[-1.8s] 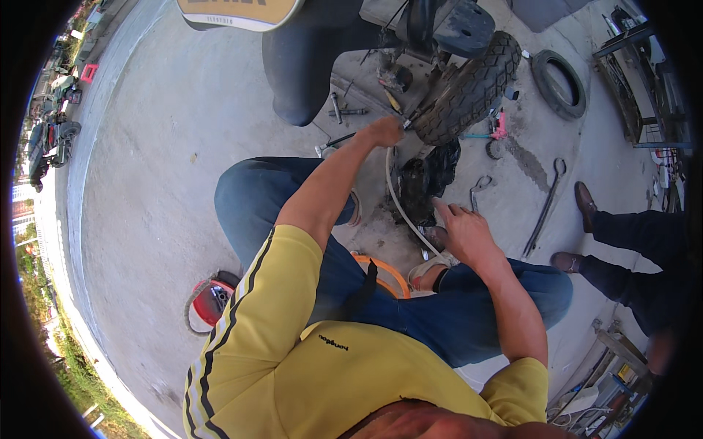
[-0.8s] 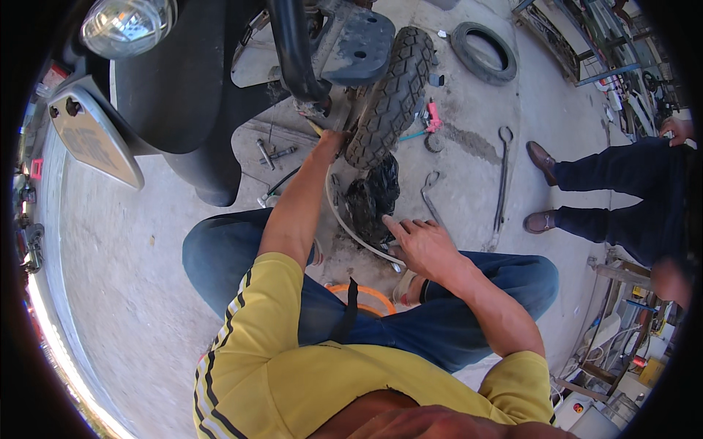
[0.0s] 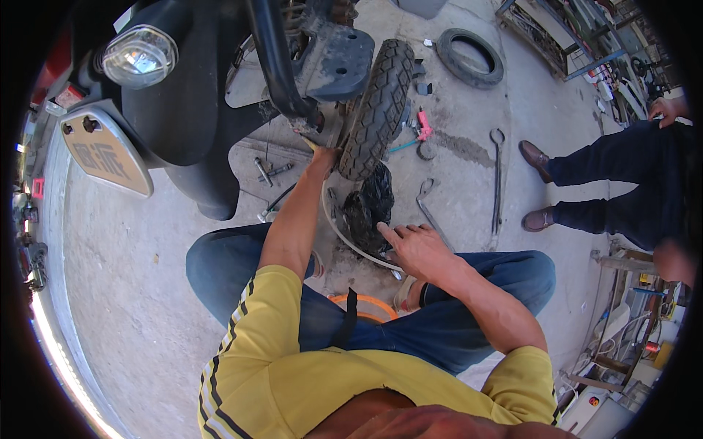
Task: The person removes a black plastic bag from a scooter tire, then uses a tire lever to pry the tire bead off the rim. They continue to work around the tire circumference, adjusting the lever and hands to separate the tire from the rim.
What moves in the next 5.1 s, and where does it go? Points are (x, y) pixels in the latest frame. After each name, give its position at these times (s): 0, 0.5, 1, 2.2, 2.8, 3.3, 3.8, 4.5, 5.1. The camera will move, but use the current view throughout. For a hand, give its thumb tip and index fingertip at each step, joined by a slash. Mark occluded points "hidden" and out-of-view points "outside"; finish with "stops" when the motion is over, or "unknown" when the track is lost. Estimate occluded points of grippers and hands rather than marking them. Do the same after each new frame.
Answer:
pale air hose with metal chuck: (344, 238) (336, 236) (321, 216) (320, 214) (323, 213) (301, 209) (329, 206) (354, 228) (354, 228)
scooter wheel with treaded tire: (377, 110) (377, 110) (377, 110) (377, 110) (377, 110) (377, 110) (377, 110) (392, 111) (397, 115)
left hand: (341, 147)/(335, 153) (332, 155)/(325, 156) (327, 154)/(316, 149) (329, 143)/(329, 126) (327, 147)/(330, 130) (288, 130)/(299, 122) (315, 127)/(311, 125) (365, 141)/(324, 114) (372, 126)/(328, 99)
right hand: (391, 256)/(383, 223) (390, 254)/(380, 226) (385, 256)/(374, 227) (396, 257)/(389, 231) (393, 257)/(388, 232) (390, 258)/(385, 232) (384, 258)/(375, 231) (391, 274)/(383, 243) (390, 278)/(383, 249)

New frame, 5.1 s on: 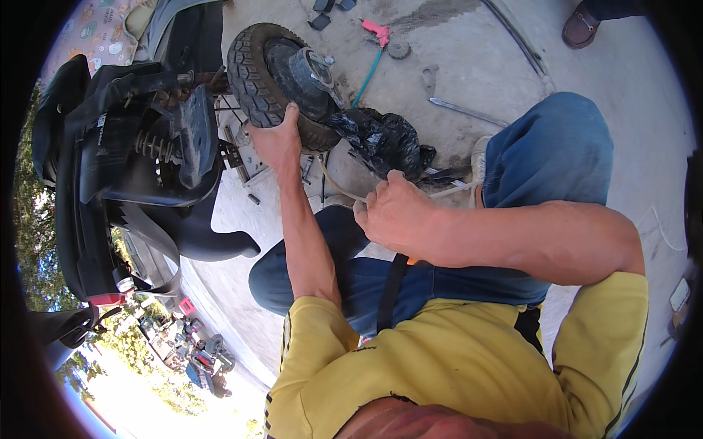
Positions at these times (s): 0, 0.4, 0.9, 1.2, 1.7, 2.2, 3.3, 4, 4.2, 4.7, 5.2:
pale air hose with metal chuck: (346, 192) (346, 192) (389, 186) (377, 175) (438, 198) (448, 198) (588, 78) hidden hidden hidden hidden
scooter wheel with treaded tire: (286, 87) (276, 106) stops
left hand: (293, 105)/(253, 120) (279, 112)/(269, 113) (325, 135)/(334, 131) (325, 127)/(333, 124) (326, 133)/(330, 131) (326, 126)/(329, 123) (324, 124)/(333, 126) (321, 123)/(336, 124) (324, 117)/(340, 122) (335, 111)/(346, 124) (332, 124)/(339, 127)
right hand: (391, 226)/(368, 203) (399, 192)/(375, 175) (389, 195)/(388, 174) (334, 144)/(338, 145) (330, 135)/(331, 140) (331, 140)/(332, 139) (511, 22)/(521, 16) (561, 117)/(575, 110) (573, 113)/(586, 106) (577, 31)/(582, 23) (353, 64)/(354, 24)

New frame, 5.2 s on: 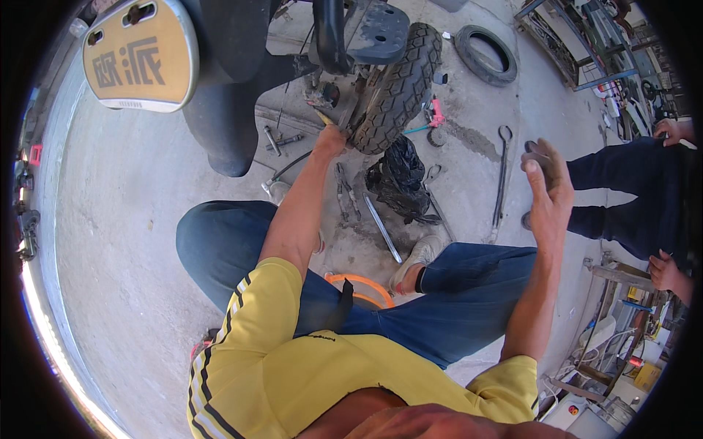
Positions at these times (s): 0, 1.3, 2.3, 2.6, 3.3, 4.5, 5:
black plastic bag: (400, 179) (400, 179) (409, 163) (417, 158) (451, 158) (430, 160) (434, 157)
scooter wheel with treaded tire: (397, 90) (339, 80) (403, 81) (405, 83) (401, 89) (392, 85) (388, 84)
left hand: (350, 132)/(348, 138) (301, 144)/(310, 127) (392, 119)/(354, 87) (395, 120)/(357, 86) (349, 129)/(346, 130) (340, 135)/(346, 133) (334, 137)/(342, 134)
right hand: (526, 164)/(532, 146) (313, 148)/(318, 140) (379, 149)/(374, 149) (388, 148)/(385, 146) (401, 134)/(411, 132) (385, 139)/(384, 146) (385, 137)/(383, 144)

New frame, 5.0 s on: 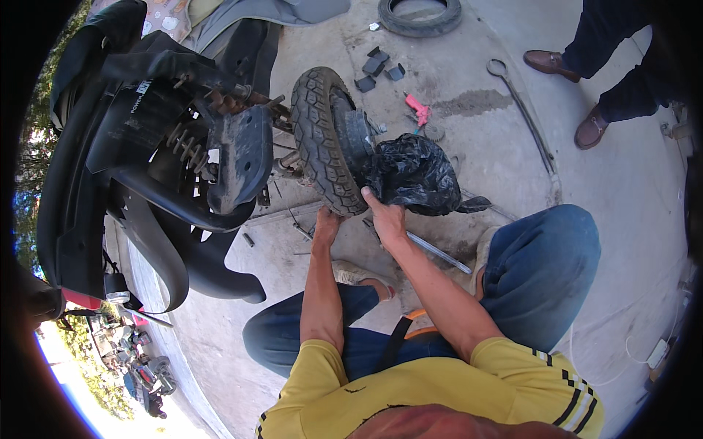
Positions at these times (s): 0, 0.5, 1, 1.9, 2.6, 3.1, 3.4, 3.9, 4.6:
black plastic bag: (415, 175) (417, 175) (415, 175) (407, 169) (408, 174) (422, 194) (381, 236) (376, 256) (371, 250)
left hand: (340, 205)/(346, 197) (339, 203)/(344, 197) (340, 197)/(337, 191) (352, 182)/(302, 180) (348, 174)/(297, 167) (357, 189)/(307, 186) (352, 190)/(305, 186) (352, 187)/(304, 187) (346, 175)/(295, 177)
right hand: (362, 190)/(375, 189) (361, 190)/(373, 193) (362, 190)/(377, 182) (387, 186)/(386, 177) (394, 192)/(386, 180) (375, 201)/(376, 182) (369, 207)/(370, 204) (363, 207)/(368, 199) (364, 195)/(368, 202)

